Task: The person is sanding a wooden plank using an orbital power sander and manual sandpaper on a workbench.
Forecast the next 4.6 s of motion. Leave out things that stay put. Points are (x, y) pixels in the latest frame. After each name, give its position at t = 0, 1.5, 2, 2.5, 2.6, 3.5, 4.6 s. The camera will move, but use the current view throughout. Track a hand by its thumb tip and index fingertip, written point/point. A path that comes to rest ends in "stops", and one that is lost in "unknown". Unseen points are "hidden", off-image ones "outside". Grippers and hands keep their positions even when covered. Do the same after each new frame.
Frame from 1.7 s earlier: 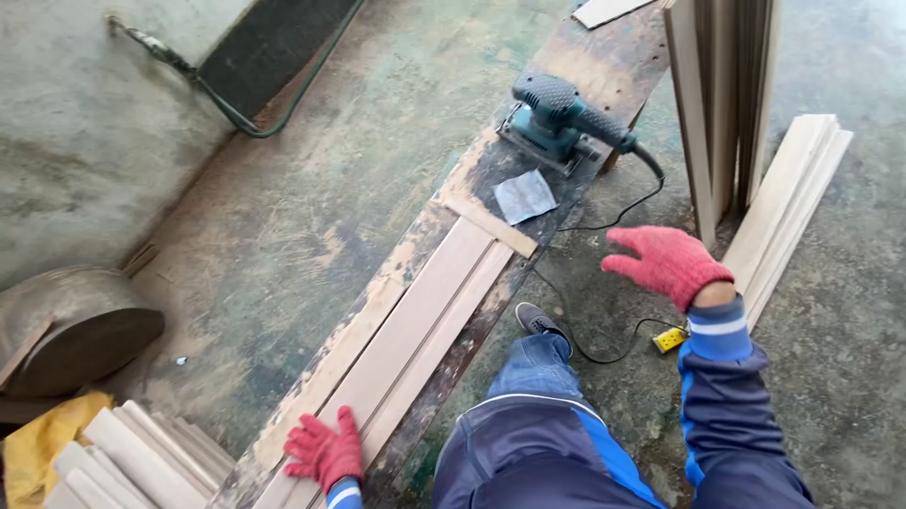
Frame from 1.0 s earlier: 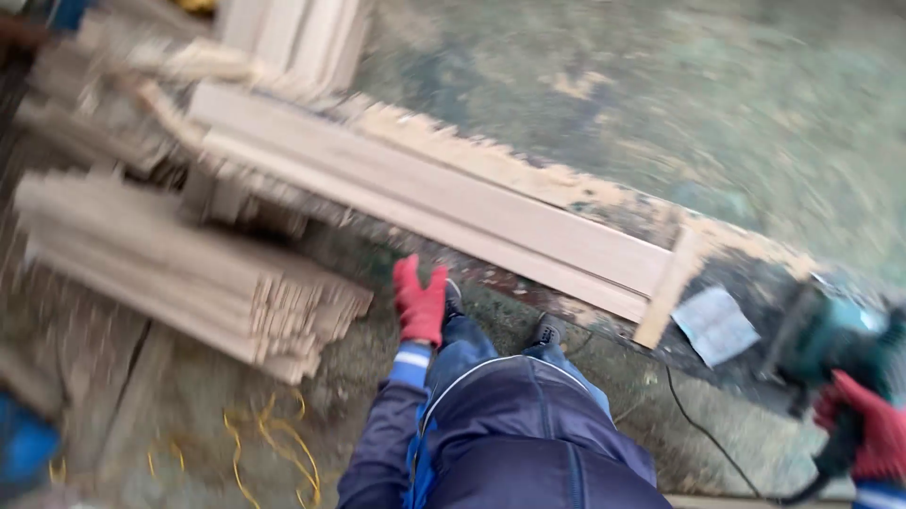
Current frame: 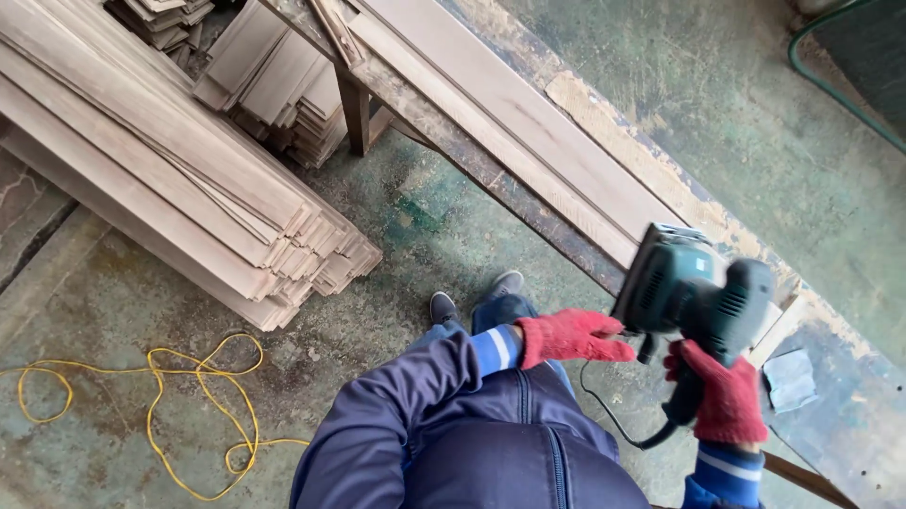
teal orbital power sander: (694, 300) (578, 154) (558, 129) (494, 89) (481, 79) (441, 38) (597, 139)
left hand: (626, 353)/(615, 324) (649, 162)/(643, 185) (625, 140)/(624, 163) (550, 91)/(554, 119) (535, 78)/(540, 108) (491, 26)/(497, 68) (658, 172)/(641, 203)
right hand: (686, 346)/(695, 350) (616, 192)/(622, 186) (591, 165)/(600, 160) (531, 123)/(539, 124) (518, 110)/(527, 113) (472, 68)/(482, 71) (614, 186)/(621, 193)

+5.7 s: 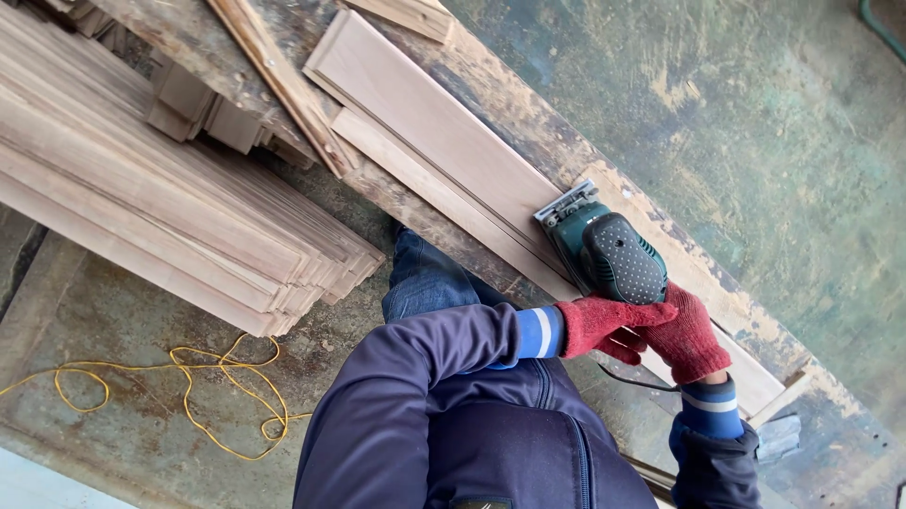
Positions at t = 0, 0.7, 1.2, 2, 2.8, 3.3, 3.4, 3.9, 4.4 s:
teal orbital power sander: (606, 249) (464, 142) (360, 89) (477, 159) (661, 311) (672, 330) (658, 318) (579, 247) (489, 191)
left hand: (668, 314)/(661, 317) (532, 171)/(528, 206) (430, 103)/(446, 153) (547, 197)/(536, 218) (712, 378)/(678, 382) (716, 403)/(677, 407) (702, 389)/(667, 394) (638, 307)/(615, 324) (556, 228)/(545, 247)
right hand: (628, 310)/(637, 311) (514, 196)/(522, 192) (420, 131)/(433, 131) (515, 218)/(526, 206) (650, 380)/(668, 373) (660, 391)/(673, 393) (647, 383)/(664, 380) (595, 311)/(608, 301) (522, 250)/(530, 225)

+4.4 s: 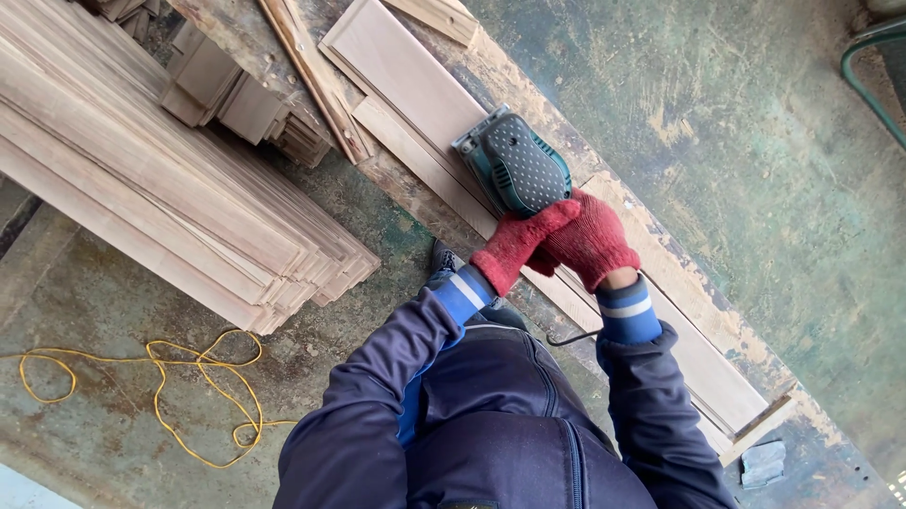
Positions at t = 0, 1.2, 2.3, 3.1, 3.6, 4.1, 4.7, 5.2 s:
teal orbital power sander: (514, 165) (604, 240) (711, 362) (624, 259) (556, 199) (566, 230) (668, 327) (747, 399)
left hand: (578, 199)/(564, 224) (663, 296)/(633, 306) (756, 437)/(714, 443) (671, 316)/(644, 337) (612, 247)/(594, 264) (629, 289)/(597, 292) (722, 394)/(685, 401) (789, 484)/(744, 478)
right hand: (541, 224)/(550, 205) (622, 294)/(629, 287) (700, 419)/(717, 417) (634, 318)/(641, 316) (578, 251)/(586, 243) (583, 295)/(594, 282) (678, 387)/(679, 384) (733, 447)/(743, 445)

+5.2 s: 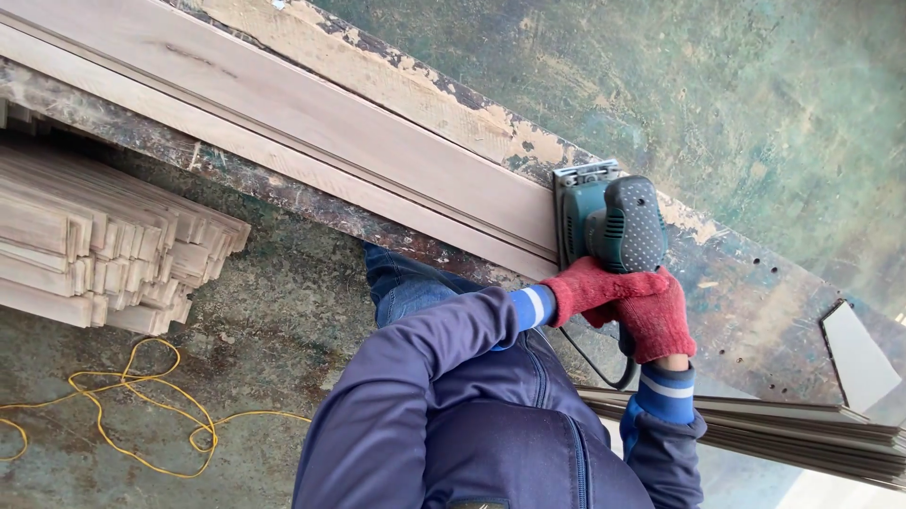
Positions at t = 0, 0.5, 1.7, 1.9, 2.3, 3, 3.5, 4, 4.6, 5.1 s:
teal orbital power sander: (610, 223) (588, 222) (557, 197) (596, 211) (592, 227) (477, 184) (454, 193) (600, 235) (619, 246) (573, 246)
left hand: (655, 289)/(624, 303) (639, 282)/(612, 298) (622, 241)/(608, 261) (658, 266)/(634, 285) (651, 284)/(626, 292) (540, 229)/(535, 236) (482, 218)/(479, 217) (673, 275)/(642, 276) (699, 299)/(668, 302) (644, 303)/(626, 308)
right hand: (611, 278)/(631, 275) (601, 284)/(613, 282) (588, 246)/(597, 237) (623, 269)/(627, 269) (613, 283)/(622, 280) (514, 226)/(520, 227) (534, 232)/(533, 232) (646, 283)/(632, 272) (654, 299)/(660, 284) (611, 307)/(625, 296)

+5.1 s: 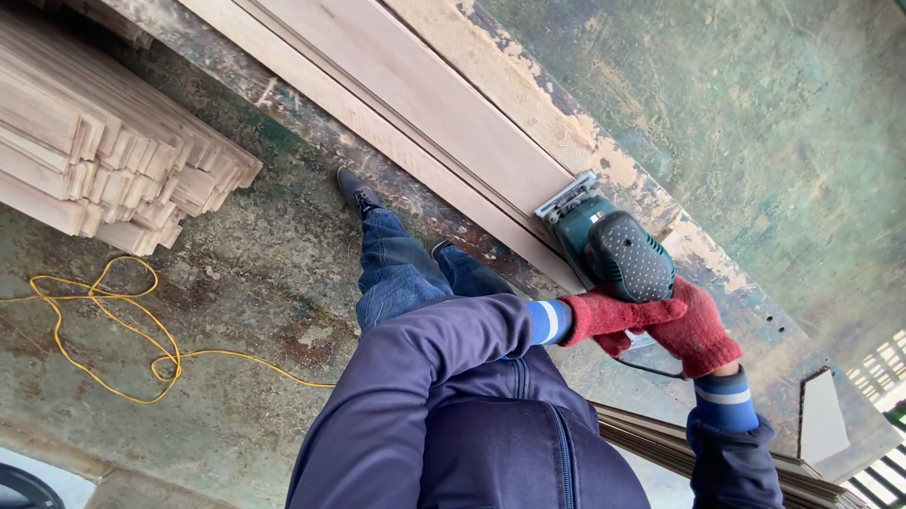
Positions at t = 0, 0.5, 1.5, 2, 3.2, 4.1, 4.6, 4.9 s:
teal orbital power sander: (610, 246) (526, 180) outside outside outside outside (386, 21) outside
long pale grooved wooden plank: (375, 49) (375, 49) (375, 49) (375, 49) (375, 49) (432, 96) (476, 138) (476, 138)
left hand: (676, 314)/(646, 319) (592, 230)/(577, 249) outside/(453, 46) outside outside (396, 7)/(408, 65) (401, 93)/(405, 124) (381, 172)/(377, 177)
right hand: (634, 314)/(648, 307) (558, 237)/(571, 225) (430, 34)/(445, 40) outside outside (371, 36)/(401, 51) (375, 68)/(412, 78) (330, 35)/(388, 44)

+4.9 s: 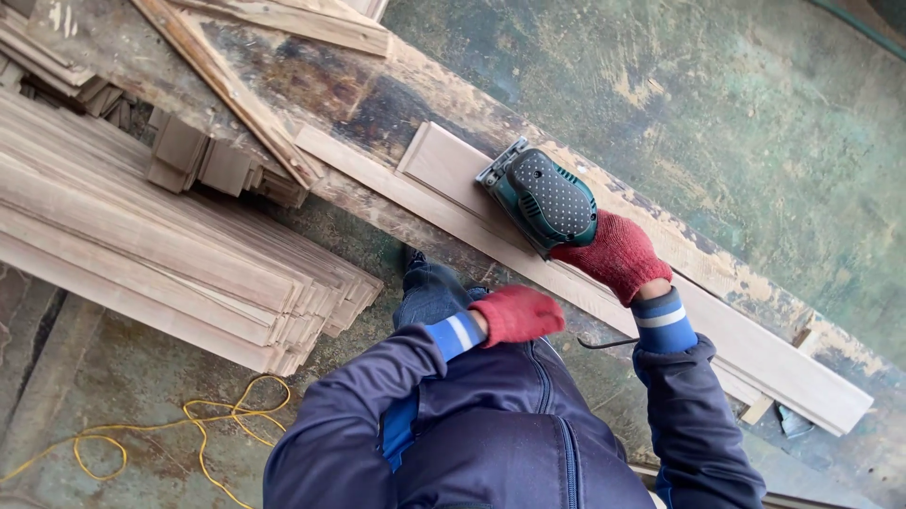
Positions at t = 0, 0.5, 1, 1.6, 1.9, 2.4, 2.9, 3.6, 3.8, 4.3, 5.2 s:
teal orbital power sander: (541, 197) (460, 179) (497, 182) (447, 158) (439, 177) (515, 173) (442, 158) (487, 179) (501, 180) (600, 228) (593, 229)
long pale grooved wooden plank: (651, 293) (628, 274) (638, 271) (630, 265) (632, 255) (630, 258) (627, 258) (621, 257) (629, 257) (643, 260) (646, 271)
left hand: (561, 321)/(552, 321) (602, 361)/(623, 322) (604, 351)/(640, 304) (603, 344)/(627, 291) (598, 327)/(606, 302) (611, 305)/(620, 287) (582, 326)/(599, 290) (386, 147)/(391, 153) (422, 135)/(401, 136) (418, 136)/(402, 137) (409, 153)/(403, 151)
right hand: (546, 248)/(573, 233) (477, 237)/(511, 213) (506, 235)/(541, 212) (462, 212)/(497, 186) (455, 228)/(489, 203) (530, 226)/(555, 229) (460, 216)/(491, 191) (491, 230)/(517, 201) (512, 238)/(524, 202) (614, 286)/(631, 263) (601, 272)/(634, 266)

